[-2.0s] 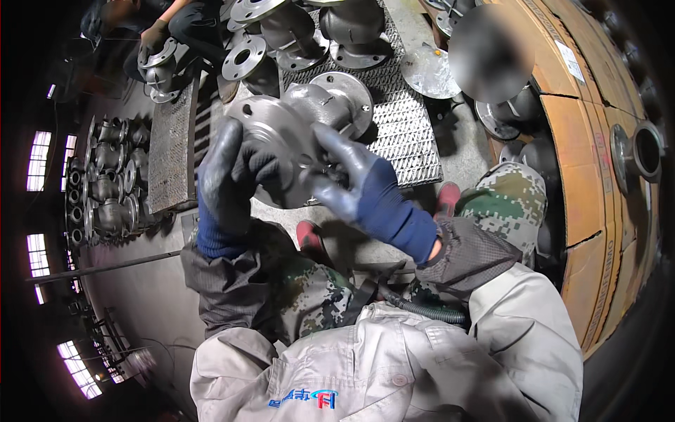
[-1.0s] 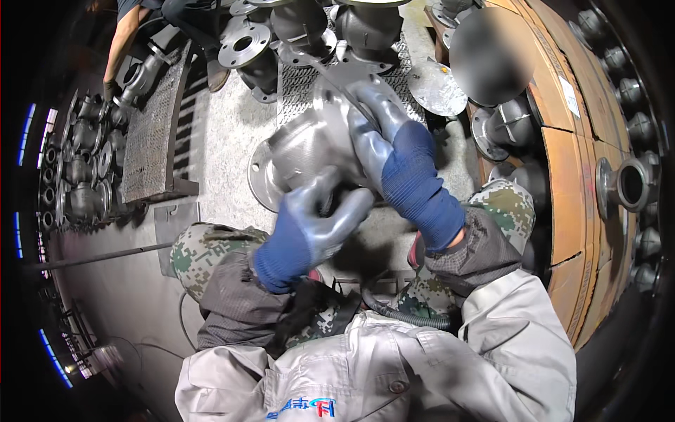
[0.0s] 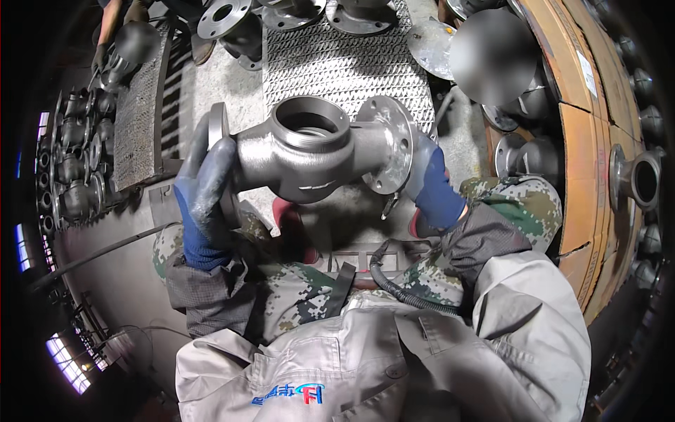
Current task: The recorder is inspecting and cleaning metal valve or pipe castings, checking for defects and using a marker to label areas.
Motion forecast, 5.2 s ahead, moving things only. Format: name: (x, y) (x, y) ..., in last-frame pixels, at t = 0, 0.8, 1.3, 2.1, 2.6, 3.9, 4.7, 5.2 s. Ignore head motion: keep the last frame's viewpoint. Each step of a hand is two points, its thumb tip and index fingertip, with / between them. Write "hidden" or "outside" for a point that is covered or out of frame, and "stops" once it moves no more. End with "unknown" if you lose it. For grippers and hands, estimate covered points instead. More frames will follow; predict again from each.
gray flanged valve casting: (311, 153) (318, 147) (313, 113) (297, 148) (299, 149) (273, 121) (275, 142) (291, 119)
thin metal scraper blade: hidden hidden hidden hidden (402, 83) (369, 52) (359, 65) (372, 55)
left hand: (232, 157)/(231, 124) (220, 140)/(240, 133) (223, 104)/(246, 99) (198, 150)/(208, 130) (226, 151)/(209, 112) (202, 135)/(190, 102) (169, 144)/(190, 135) (213, 121)/(217, 99)
right hand: (405, 137)/(391, 127) (403, 91)/(396, 91) (388, 48)/(392, 56) (392, 92)/(370, 98) (367, 106)/(362, 98) (356, 67)/(356, 70) (356, 69)/(355, 93) (378, 45)/(374, 62)

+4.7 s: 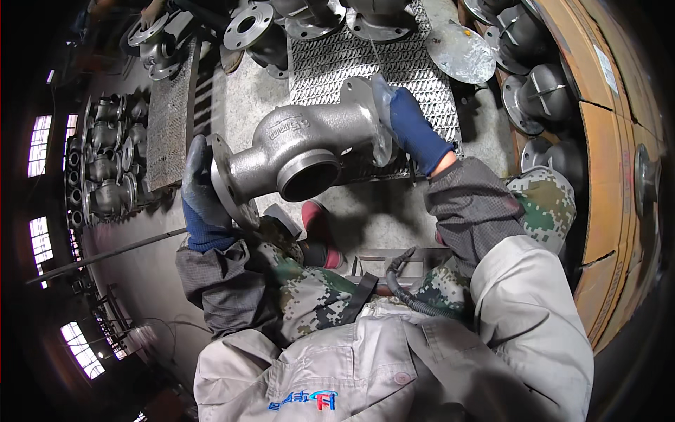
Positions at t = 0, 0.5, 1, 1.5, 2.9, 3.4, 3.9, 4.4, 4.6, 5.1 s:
gray flanged valve casting: (299, 148) (313, 125) (294, 114) (289, 119) (361, 106) hidden hidden hidden hidden hidden
gray flanged valve casting: (379, 15) (379, 15) (379, 15) (379, 15) (379, 15) (379, 15) (379, 15) outside outside (335, 106)
thin metal scraper blade: (380, 72) (388, 61) (402, 44) (297, 124) (440, 19) hidden hidden hidden (603, 29) hidden
left hand: (197, 148)/(217, 140) (235, 127)/(238, 108) (208, 98)/(225, 81) (242, 141)/(222, 87) (278, 95)/(292, 61) unknown
right hand: (376, 76)/(378, 99) (396, 52)/(395, 69) (385, 59)/(364, 70) (326, 133)/(320, 101) (414, 57)/(406, 65) unknown

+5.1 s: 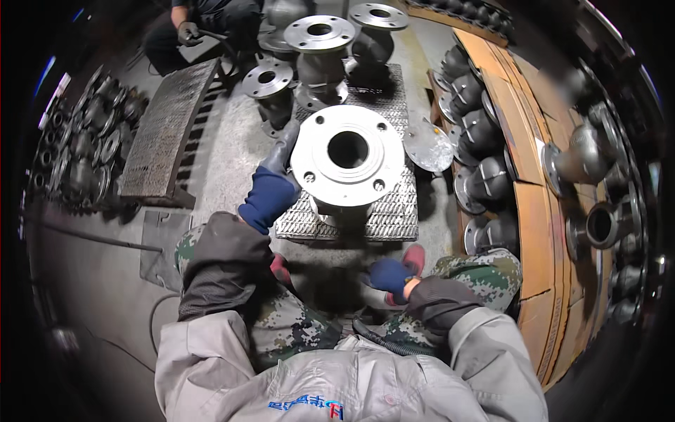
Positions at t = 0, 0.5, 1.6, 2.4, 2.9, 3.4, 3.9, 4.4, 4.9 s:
gray flanged valve casting: (346, 169) (344, 170) (338, 186) (338, 186) (338, 186) (338, 186) (338, 186) (339, 184) (356, 179)
thin metal scraper blade: hidden hidden (378, 257) (327, 248) (324, 239) (322, 238) (334, 256) (458, 206) hidden
pneumatic die grinder with hose: hidden hidden (333, 248) (309, 228) (309, 222) (309, 221) (310, 234) (452, 243) hidden
left hand: (313, 158)/(304, 123) (317, 138)/(328, 123) (302, 255)/(328, 253) (292, 231)/(314, 239) (295, 225)/(310, 227) (292, 223)/(307, 226) (289, 240)/(327, 252) (283, 182)/(286, 173) (320, 145)/(308, 153)
right hand: (361, 280)/(370, 276) (368, 318)/(360, 314) (341, 292)/(335, 270) (299, 263)/(296, 276) (302, 256)/(295, 260) (299, 252)/(291, 262) (312, 280)/(298, 310) (449, 242)/(438, 241) (396, 157)/(395, 149)

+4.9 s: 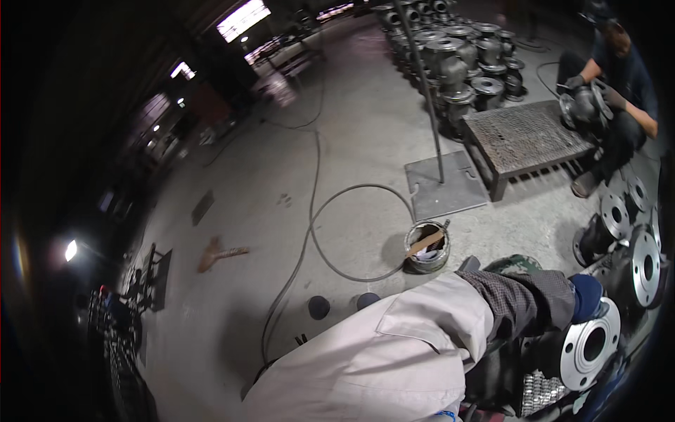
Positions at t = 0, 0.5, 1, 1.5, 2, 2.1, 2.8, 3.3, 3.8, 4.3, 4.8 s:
gray flanged valve casting: (575, 348) (576, 360) (572, 370) (575, 348) (582, 335) (583, 337) (559, 321) (558, 312) (544, 324) (546, 318) (558, 315)
thin metal scraper blade: hidden hidden hidden hidden (601, 370) (601, 372) (566, 387) (569, 379) (572, 372) (556, 364) hidden
left hand: (599, 309)/(590, 301) (607, 325)/(602, 315) (615, 327)/(606, 326) (603, 301)/(592, 301) (601, 292)/(607, 278) (584, 331)/(606, 298) (536, 297)/(563, 262) (545, 287)/(554, 254) (564, 256)/(567, 261) (559, 242)/(562, 255) (572, 252)/(579, 248)
right hand: (590, 369)/(594, 364) (605, 371)/(617, 362) (587, 398)/(601, 387) (600, 373)/(604, 366) (597, 359)/(603, 348) (599, 364)/(601, 354) (563, 379)/(555, 376) (568, 368)/(563, 364) (563, 369)/(553, 370) (546, 372)/(557, 364) (569, 362)/(567, 360)

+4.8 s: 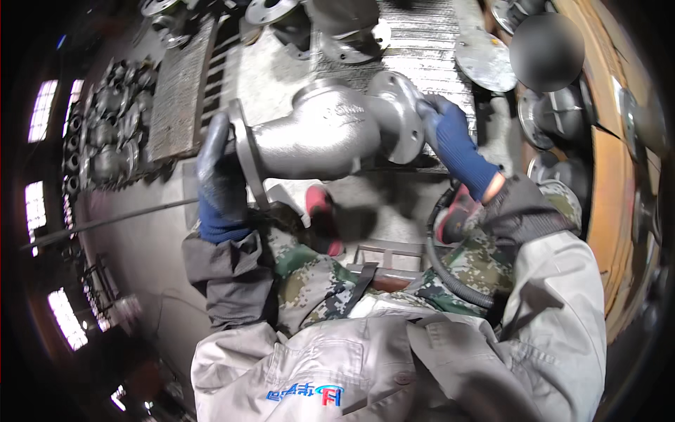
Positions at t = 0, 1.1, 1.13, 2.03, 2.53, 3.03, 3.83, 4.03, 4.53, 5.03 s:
gray flanged valve casting: (327, 133) (331, 138) (335, 138) (349, 141) (393, 126) (391, 129) (383, 129) (383, 126) (389, 124) (396, 122)
thin metal scraper blade: hidden (448, 107) (451, 109) (472, 92) (481, 85) (471, 77) (461, 59) (353, 144) (344, 138) (349, 139)
left hand: (217, 135)/(228, 109) (266, 169)/(243, 133) (269, 174)/(239, 132) (281, 158)/(269, 127) (310, 129)/(323, 116) (308, 139)/(321, 134) (299, 134)/(312, 113) (300, 134)/(312, 112) (319, 136)/(325, 113) (324, 132)/(328, 111)
right hand: (419, 105)/(418, 104) (434, 125)/(426, 134) (435, 128)/(428, 137) (493, 121)/(482, 115) (486, 103)/(484, 91) (481, 98)/(476, 85) (468, 96)/(463, 71) (383, 174)/(365, 140) (369, 154)/(357, 139) (382, 162)/(366, 145)

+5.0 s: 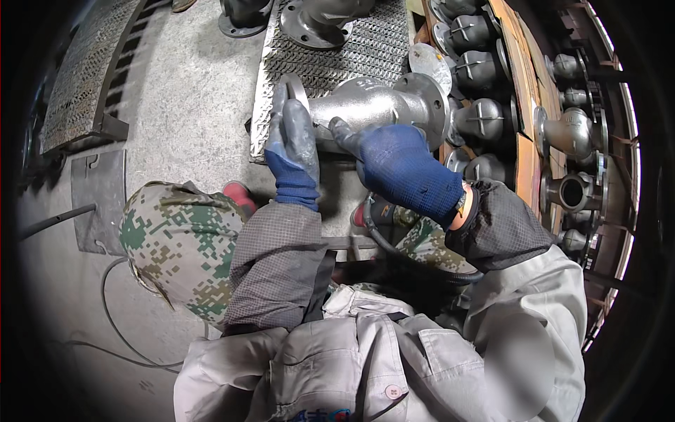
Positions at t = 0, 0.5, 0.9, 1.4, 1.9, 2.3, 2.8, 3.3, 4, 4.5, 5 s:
gray flanged valve casting: (364, 114) (362, 107) (362, 107) (363, 106) (364, 108) (362, 113) (367, 113) (363, 108) (363, 90) (365, 104) (353, 130)
thin metal scraper blade: (325, 126) (321, 116) (321, 120) (326, 121) (324, 114) (330, 118) (315, 121) (466, 105) (445, 91) (451, 71) (425, 76)
left hand: (279, 115)/(283, 93) (275, 114)/(278, 87) (277, 113)/(279, 89) (284, 108)/(281, 90) (287, 107)/(283, 94) (286, 107)/(282, 96) (281, 108)/(280, 95) (266, 73)/(276, 68) (253, 47)/(278, 59) (264, 73)/(279, 87) (275, 124)/(260, 42)
right hand: (366, 153)/(342, 133) (358, 126)/(333, 114) (366, 139)/(336, 123) (369, 139)/(343, 125) (353, 137)/(327, 119) (347, 161)/(341, 146) (342, 148)/(325, 120) (463, 120)/(455, 111) (441, 108)/(436, 97) (444, 93)/(437, 84) (419, 93)/(405, 83)

